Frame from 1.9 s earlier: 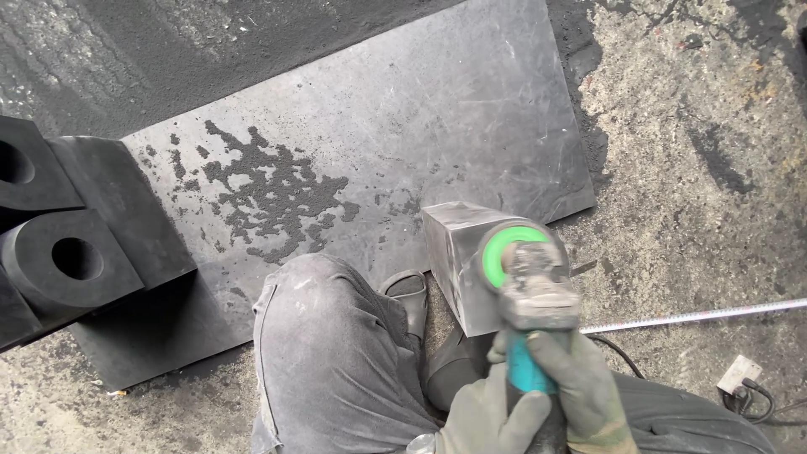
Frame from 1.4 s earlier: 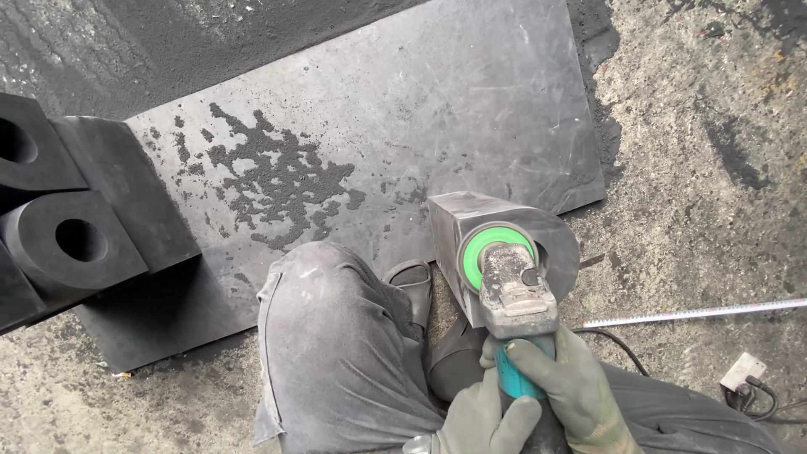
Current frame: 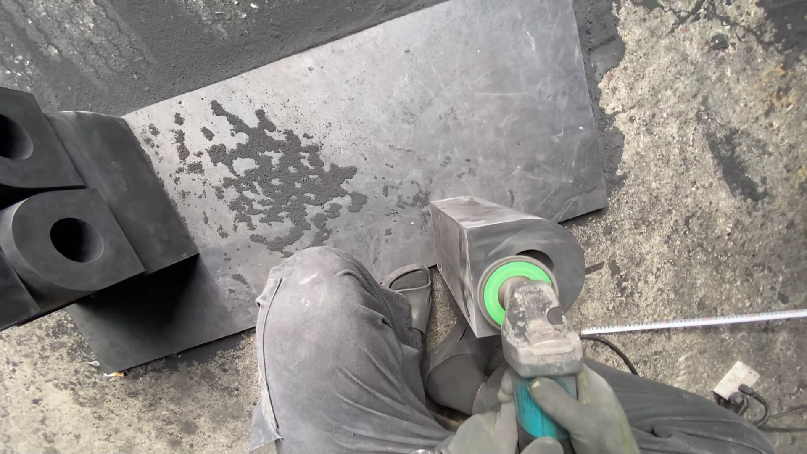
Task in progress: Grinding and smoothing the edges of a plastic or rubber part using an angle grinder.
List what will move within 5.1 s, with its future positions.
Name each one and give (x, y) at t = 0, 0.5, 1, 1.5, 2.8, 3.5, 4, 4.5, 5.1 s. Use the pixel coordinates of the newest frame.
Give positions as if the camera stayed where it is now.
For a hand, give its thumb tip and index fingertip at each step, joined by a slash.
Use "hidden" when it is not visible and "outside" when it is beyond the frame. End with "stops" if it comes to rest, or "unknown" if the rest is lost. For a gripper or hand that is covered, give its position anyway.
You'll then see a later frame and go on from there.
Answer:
teal angle grinder with green disc: (538, 347) (517, 329) (515, 321) (528, 316) (527, 326) (510, 330) (528, 330) (521, 338) (528, 318)
left hand: (533, 427)/(529, 396) (528, 432)/(528, 420) (528, 422)/(529, 407) (533, 415)/(533, 393) (525, 405)/(522, 395) (524, 422)/(523, 415) (527, 417)/(508, 382) (505, 406)/(521, 414) (525, 414)/(529, 400)
right hand: (539, 384)/(523, 368) (517, 364)/(505, 342) (518, 352)/(507, 339) (526, 338)/(511, 322) (525, 357)/(510, 336) (509, 366)/(496, 348) (526, 364)/(512, 343) (521, 374)/(503, 354) (528, 345)/(507, 329)

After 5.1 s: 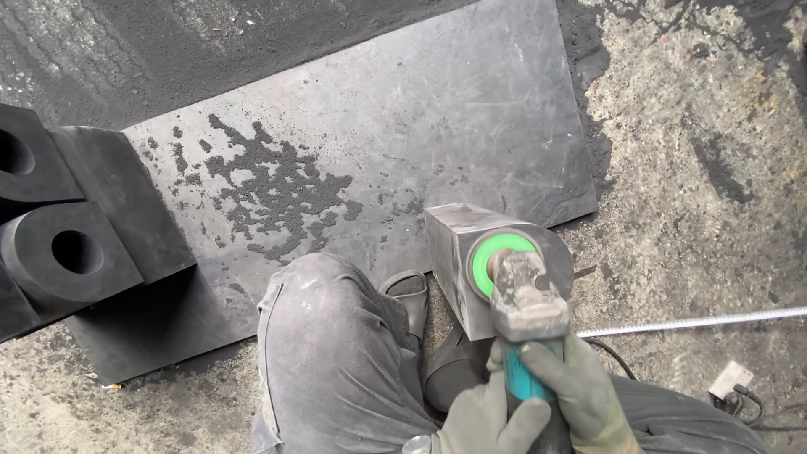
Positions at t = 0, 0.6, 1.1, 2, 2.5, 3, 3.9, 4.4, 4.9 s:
teal angle grinder with green disc: (528, 322) (519, 324) (500, 320) (688, 360) (700, 351) (720, 370) hidden hidden (578, 283)
D-shaped rubber block with hole: (489, 261) (489, 261) (489, 261) (489, 261) (489, 261) (489, 261) (474, 135) (405, 153) (486, 139)
left hand: (527, 419)/(531, 404) (524, 427)/(529, 413) (514, 413)/(517, 402) (553, 366)/(538, 314) (573, 363)/(571, 326) (500, 166)/(464, 149) (511, 64)/(462, 44) (385, 83)/(358, 105) (413, 101)/(414, 133)
right hand: (528, 348)/(508, 332) (517, 356)/(504, 332) (501, 351)/(488, 337) (727, 390)/(676, 341) (754, 365)/(682, 328) (787, 384)/(706, 332) unknown

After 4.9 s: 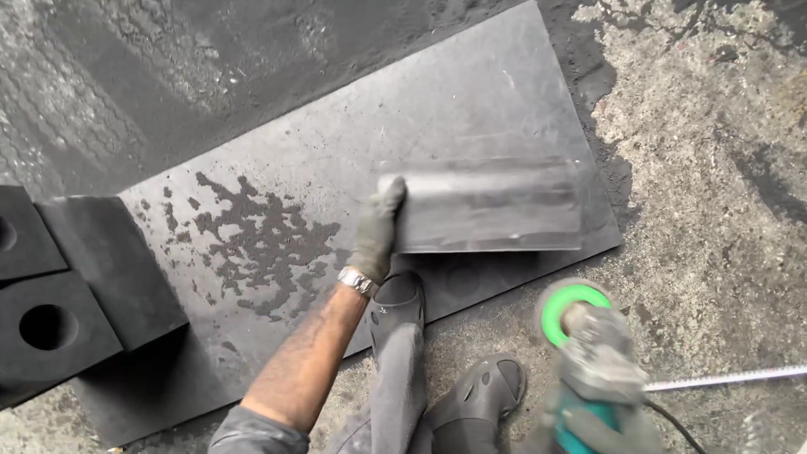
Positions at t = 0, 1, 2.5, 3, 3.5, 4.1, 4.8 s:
teal angle grinder with green disc: (595, 372) (423, 337) (440, 336) (441, 340) (424, 343) (503, 334) (532, 329)
D-shaped rubber block with hole: (485, 207) (507, 204) (499, 206) (497, 206) stops
left hand: (398, 182)/(409, 204) (415, 205)/(414, 216) (409, 208)/(407, 220) (408, 208)/(404, 223) (404, 207)/(405, 217) (399, 207)/(406, 207) (394, 207)/(402, 206)
right hand: (567, 441)/(571, 417) (398, 371)/(414, 345) (414, 366)/(427, 350) (417, 375)/(425, 360) (397, 372)/(414, 355) (480, 350)/(478, 343) (506, 341)/(504, 334)

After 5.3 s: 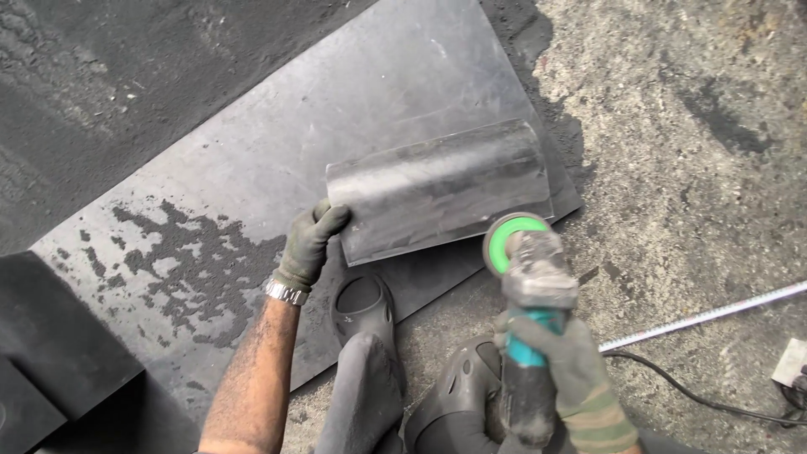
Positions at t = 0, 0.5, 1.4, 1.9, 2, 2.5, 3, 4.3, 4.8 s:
teal angle grinder with green disc: (535, 309) (507, 318) (614, 304) (598, 300) (596, 299) (616, 291) (600, 282) (421, 347) (493, 330)
D-shaped rubber block with hole: (440, 192) (441, 195) (426, 195) (443, 110) (436, 96) (462, 200) (462, 191) (480, 190) (478, 191)
left hand: (344, 208)/(346, 218) (347, 209)/(350, 211) (334, 210)/(336, 229) (316, 114)/(358, 115) (353, 116)/(351, 142) (461, 292)/(465, 315) (423, 133)/(390, 150) (395, 214)/(395, 217) (390, 213)/(395, 211)
right hand: (516, 327)/(505, 321) (489, 339)/(484, 328) (606, 307)/(585, 293) (582, 309)/(574, 295) (580, 306)/(571, 294) (600, 307)/(593, 288) (580, 301)/(577, 270) (402, 380)/(411, 354) (473, 353)/(471, 349)

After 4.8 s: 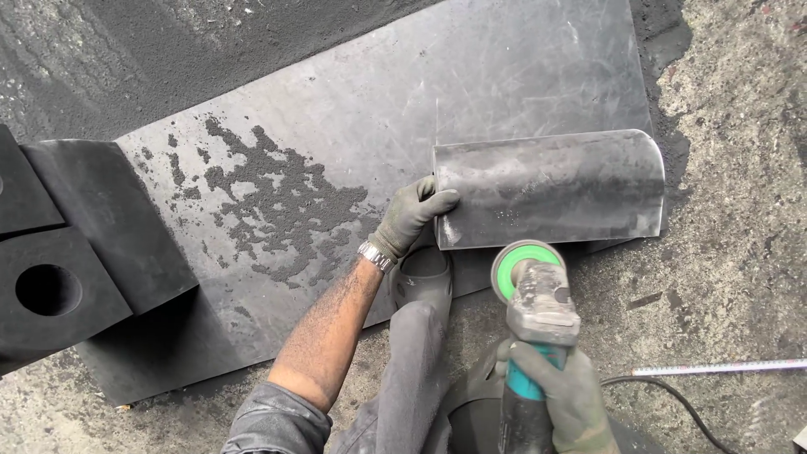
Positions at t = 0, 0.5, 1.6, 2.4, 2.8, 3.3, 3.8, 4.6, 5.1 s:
teal angle grinder with green disc: (538, 330) (525, 327) (586, 323) (704, 340) (703, 338) (653, 369) (640, 369) (552, 342) (573, 341)
D-shaped rubber block with hole: (550, 190) (539, 187) (509, 191) (512, 183) (584, 160) (570, 161) (681, 222) stops
left hand: (454, 194)/(455, 193) (441, 192)/(445, 190) (420, 193)/(421, 191) (489, 177)/(450, 198) (589, 212)/(597, 155) (551, 225)/(555, 177) (683, 393)/(559, 348) (511, 405)/(506, 404) (519, 403)/(518, 391)
right hand: (515, 349)/(510, 345) (502, 352)/(497, 341) (575, 335)/(559, 316) (704, 351)/(678, 323) (696, 360)/(656, 330) (637, 395)/(612, 373) (659, 364)/(613, 346) (570, 383)/(553, 348) (602, 373)/(572, 347)

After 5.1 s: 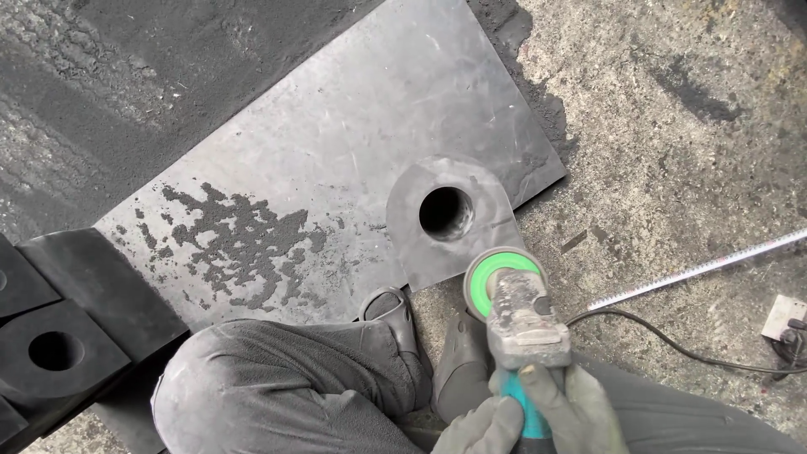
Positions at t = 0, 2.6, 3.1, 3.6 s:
teal angle grinder with green disc: (525, 340) (520, 341) (545, 342) (533, 344)
left hand: (498, 416)/(492, 404) (495, 409)/(487, 408) (517, 415)/(504, 433) (519, 415)/(511, 432)
right hand: (533, 368)/(516, 347) (518, 369)/(503, 361) (535, 372)/(516, 364) (535, 370)/(516, 362)

